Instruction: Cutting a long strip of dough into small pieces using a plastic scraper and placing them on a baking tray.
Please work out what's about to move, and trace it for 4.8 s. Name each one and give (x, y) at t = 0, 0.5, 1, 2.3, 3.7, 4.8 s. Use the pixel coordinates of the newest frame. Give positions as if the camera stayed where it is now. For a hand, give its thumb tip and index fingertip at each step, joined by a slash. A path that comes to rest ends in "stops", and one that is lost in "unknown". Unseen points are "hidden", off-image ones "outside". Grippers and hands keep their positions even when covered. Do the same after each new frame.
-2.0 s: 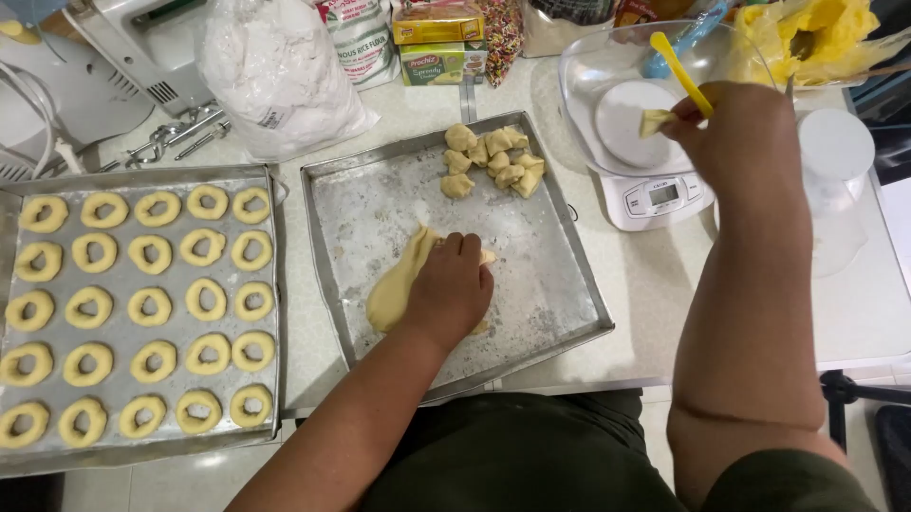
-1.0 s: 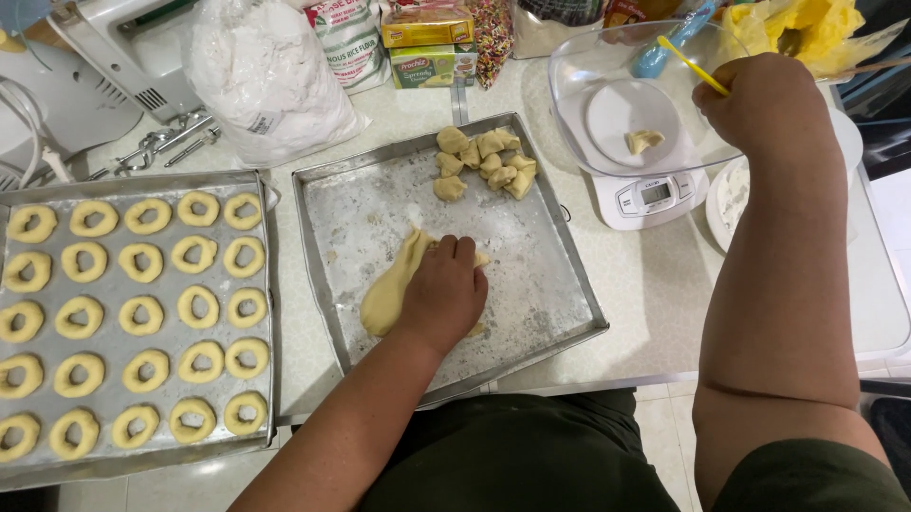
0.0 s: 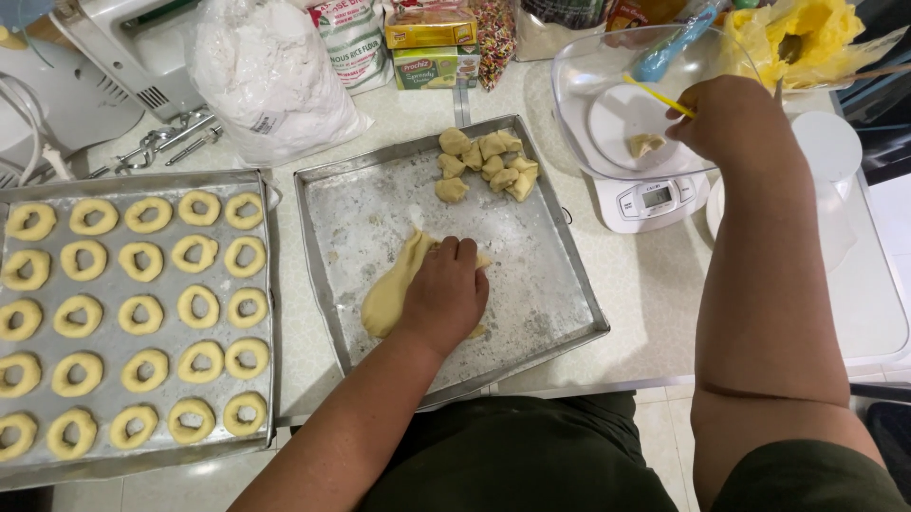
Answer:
yellow plastic scraper: (662, 97) (632, 71) (446, 130) (515, 202) (512, 276) (656, 96)
small oval dough piece: (645, 145) (628, 100) (405, 166) stops
small dough piece: hidden hidden hidden (503, 252) (503, 252) (642, 136)
right hand: (671, 136)/(677, 120) (648, 101)/(663, 92) (449, 151)/(441, 125) (525, 231)/(530, 198) (539, 312)/(538, 302) (665, 128)/(659, 125)

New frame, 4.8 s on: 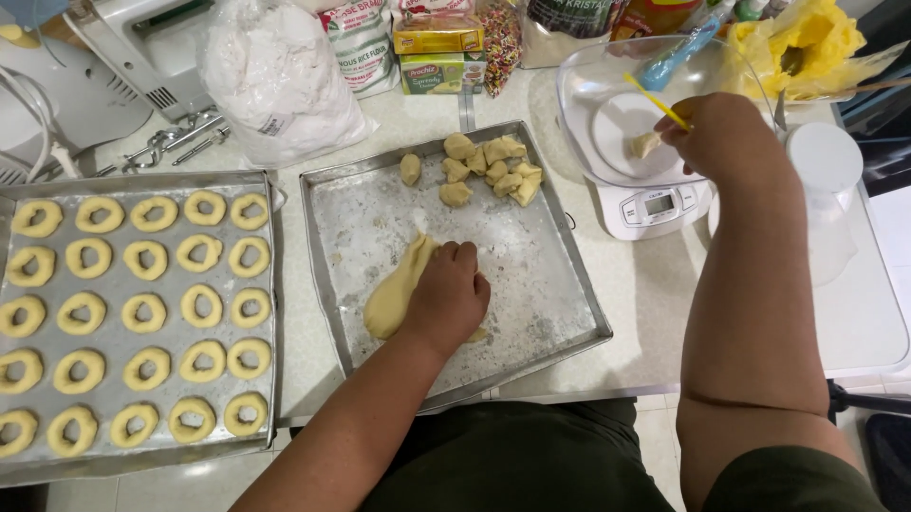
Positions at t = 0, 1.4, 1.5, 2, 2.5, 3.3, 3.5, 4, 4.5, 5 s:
yellow plastic scraper: (659, 104) (680, 90) (677, 91) (644, 113) (643, 111) (502, 292) (489, 293) (472, 294) (509, 243) (502, 308)
small dough piece: (645, 144) (643, 146) (643, 146) (642, 146) (626, 128) (462, 265) (461, 267) (459, 274) (454, 292) (425, 264)
left hand: (480, 276)/(475, 269) (478, 276)/(474, 269) (478, 276)/(474, 269) (488, 276)/(489, 251) (496, 263)/(499, 246) (468, 276)/(462, 241) (471, 279)/(464, 243) (466, 286)/(461, 256) (469, 302)/(463, 267) (412, 266)/(421, 236)
right hand: (668, 136)/(662, 133) (685, 109)/(695, 108) (682, 112)/(693, 109) (661, 155)/(662, 114) (638, 144)/(645, 124) (515, 311)/(499, 260) (511, 316)/(494, 261) (505, 317)/(479, 261) (522, 289)/(508, 243) (512, 324)/(499, 307)

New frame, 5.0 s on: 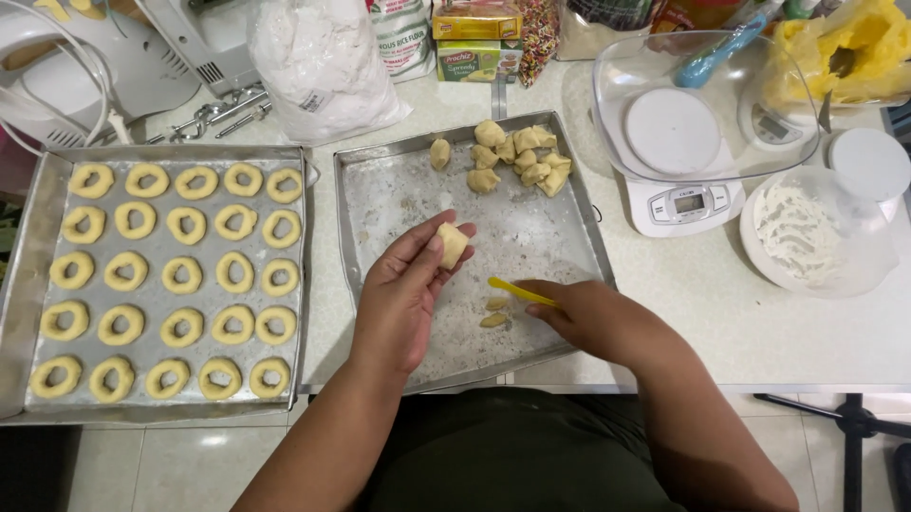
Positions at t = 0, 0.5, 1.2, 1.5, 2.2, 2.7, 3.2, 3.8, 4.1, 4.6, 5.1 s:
yellow plastic scraper: (524, 293) (553, 271) (718, 56) (744, 48) (724, 66) (699, 96) (670, 106) (662, 111) (656, 115) (664, 104) (544, 223)
small dough piece: (451, 245) (522, 281) (662, 147) (662, 147) (662, 147) (662, 147) (662, 147) (660, 147) (661, 148) (644, 124) (477, 255)
left hand: (440, 242)/(450, 215) (513, 292)/(500, 234) (487, 283)/(485, 243) (490, 283)/(492, 248) (494, 287)/(500, 255) (494, 286)/(500, 256) (491, 288)/(498, 257) (492, 288)/(500, 259) (491, 289)/(499, 258) (499, 287)/(503, 256) (480, 259)/(480, 238)
right hand: (534, 308)/(521, 293) (537, 289)/(533, 266) (706, 106)/(716, 89) (743, 74)/(762, 56) (730, 89)/(744, 79) (708, 118)/(716, 118) (686, 143)/(685, 127) (676, 148)/(678, 123) (675, 151)/(672, 127) (652, 132)/(667, 123) (547, 246)/(532, 209)

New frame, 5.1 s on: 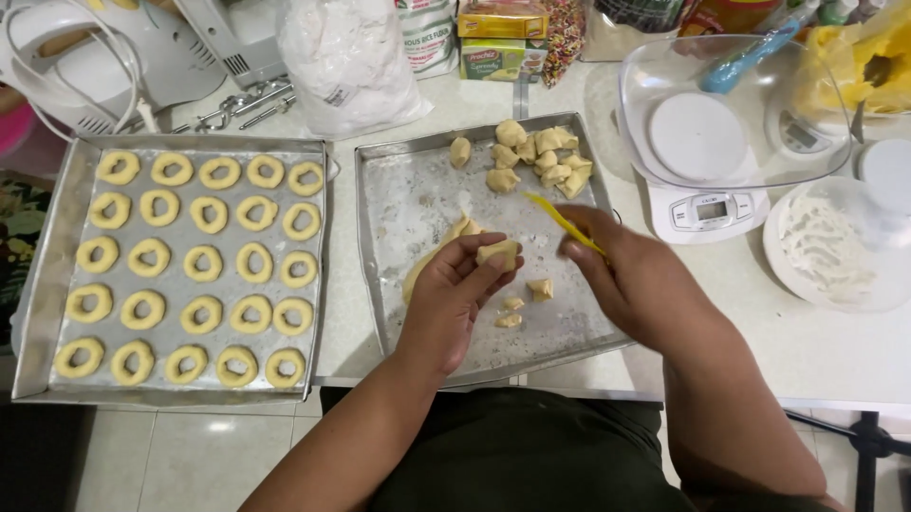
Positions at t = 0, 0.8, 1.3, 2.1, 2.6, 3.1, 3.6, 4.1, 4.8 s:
yellow plastic scraper: (567, 225) (529, 293) (566, 272) (558, 280) (694, 103) (769, 49) (746, 67) (735, 80) (678, 124)
small dough piece: (497, 255) (501, 283) (468, 258) (538, 289) (691, 149) (690, 146) (690, 146) (690, 146) (684, 151)
left hand: (500, 259)/(500, 238) (520, 288)/(522, 264) (471, 260)/(474, 233) (534, 303)/(506, 225) (509, 285)/(507, 245) (504, 285)/(510, 255) (503, 287)/(514, 262) stops
right hand: (569, 249)/(555, 210) (557, 312)/(535, 264) (589, 302)/(564, 261) (552, 301)/(544, 275) (709, 143)/(705, 140) (777, 72)/(784, 61) (756, 87)/(764, 73) (749, 102)/(750, 87) (694, 163)/(693, 130)

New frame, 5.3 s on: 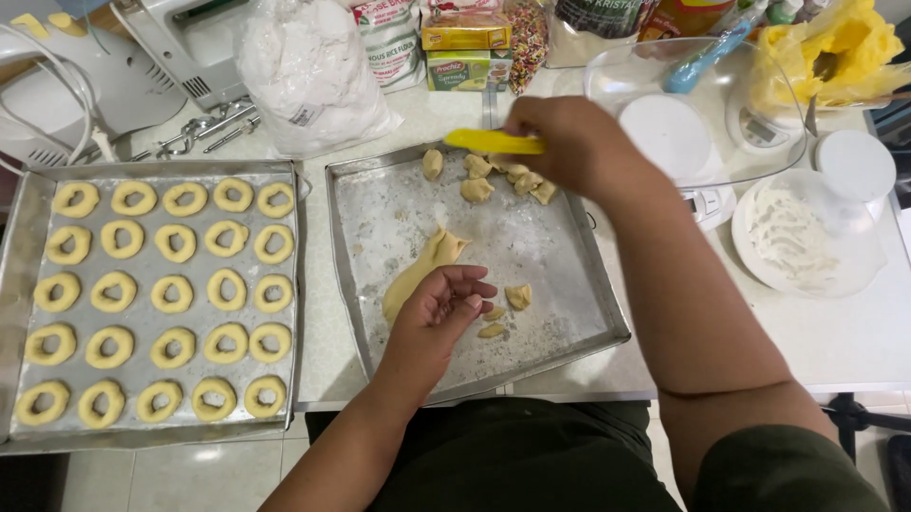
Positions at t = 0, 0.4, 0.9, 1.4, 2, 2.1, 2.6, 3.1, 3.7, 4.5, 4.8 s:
yellow plastic scraper: (494, 141) (508, 253) (542, 245) (534, 285) (572, 253) (557, 279) (539, 299) (537, 320) (553, 309) (672, 182) (713, 85)
small dough piece: (481, 154) (433, 189) stops
small dough lump: (518, 296) (518, 296) (510, 277) (492, 281) (512, 287) (501, 289) (502, 294) (484, 289) (502, 306) (627, 186) (707, 128)
tiny dough scrap: (491, 330) (494, 328) (478, 277) hidden hidden hidden hidden hidden hidden hidden hidden
left hand: (475, 300)/(484, 276) (501, 338)/(500, 302) (480, 278)/(478, 263) (489, 281)/(488, 261) (512, 305)/(506, 264) (510, 303)/(498, 270) (486, 293)/(503, 269) (487, 286)/(490, 277) (505, 312)/(513, 298) (519, 317)/(519, 280) (509, 334)/(493, 293)
right hand: (509, 160)/(512, 149) (527, 283)/(512, 260) (514, 292)/(517, 253) (500, 283)/(501, 275) (526, 276)/(523, 265) (512, 284)/(509, 278) (516, 295)/(516, 286) (505, 312)/(500, 285) (519, 304)/(531, 297) (648, 181)/(645, 174) (716, 127)/(730, 111)

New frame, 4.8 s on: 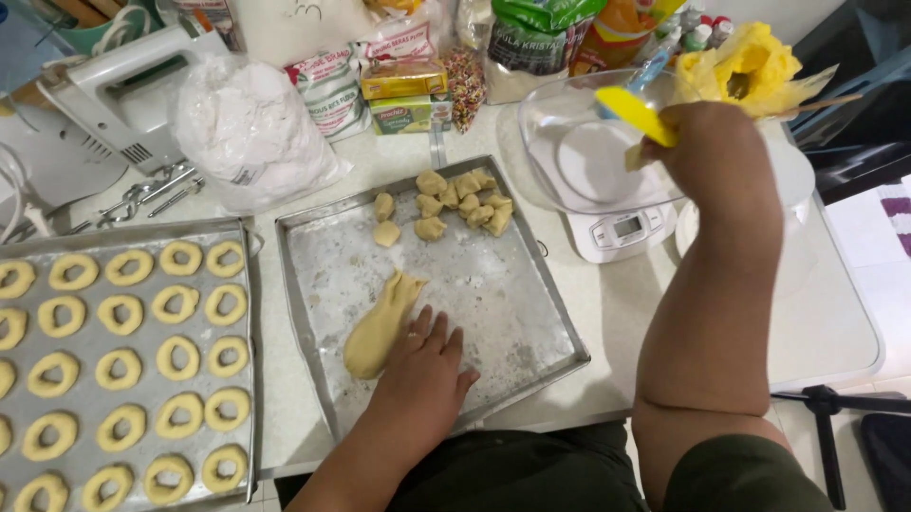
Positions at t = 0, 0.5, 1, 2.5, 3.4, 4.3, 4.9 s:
yellow plastic scraper: (636, 117) (634, 108) (680, 94) (589, 143) (601, 141) (581, 141) (434, 209)
small dough lump: (636, 156) (592, 162) (592, 162) (592, 162) (592, 162) (598, 156) hidden
left hand: (476, 370)/(458, 329) (482, 374)/(448, 326) (488, 362)/(456, 376) (487, 366)/(456, 366) (485, 367)/(452, 344) (489, 364)/(462, 364) (454, 341)/(437, 309)
right hand: (644, 155)/(655, 138) (639, 132)/(650, 120) (679, 115)/(692, 115) (612, 163)/(609, 151) (617, 157)/(619, 149) (596, 156)/(608, 145) (453, 223)/(436, 193)

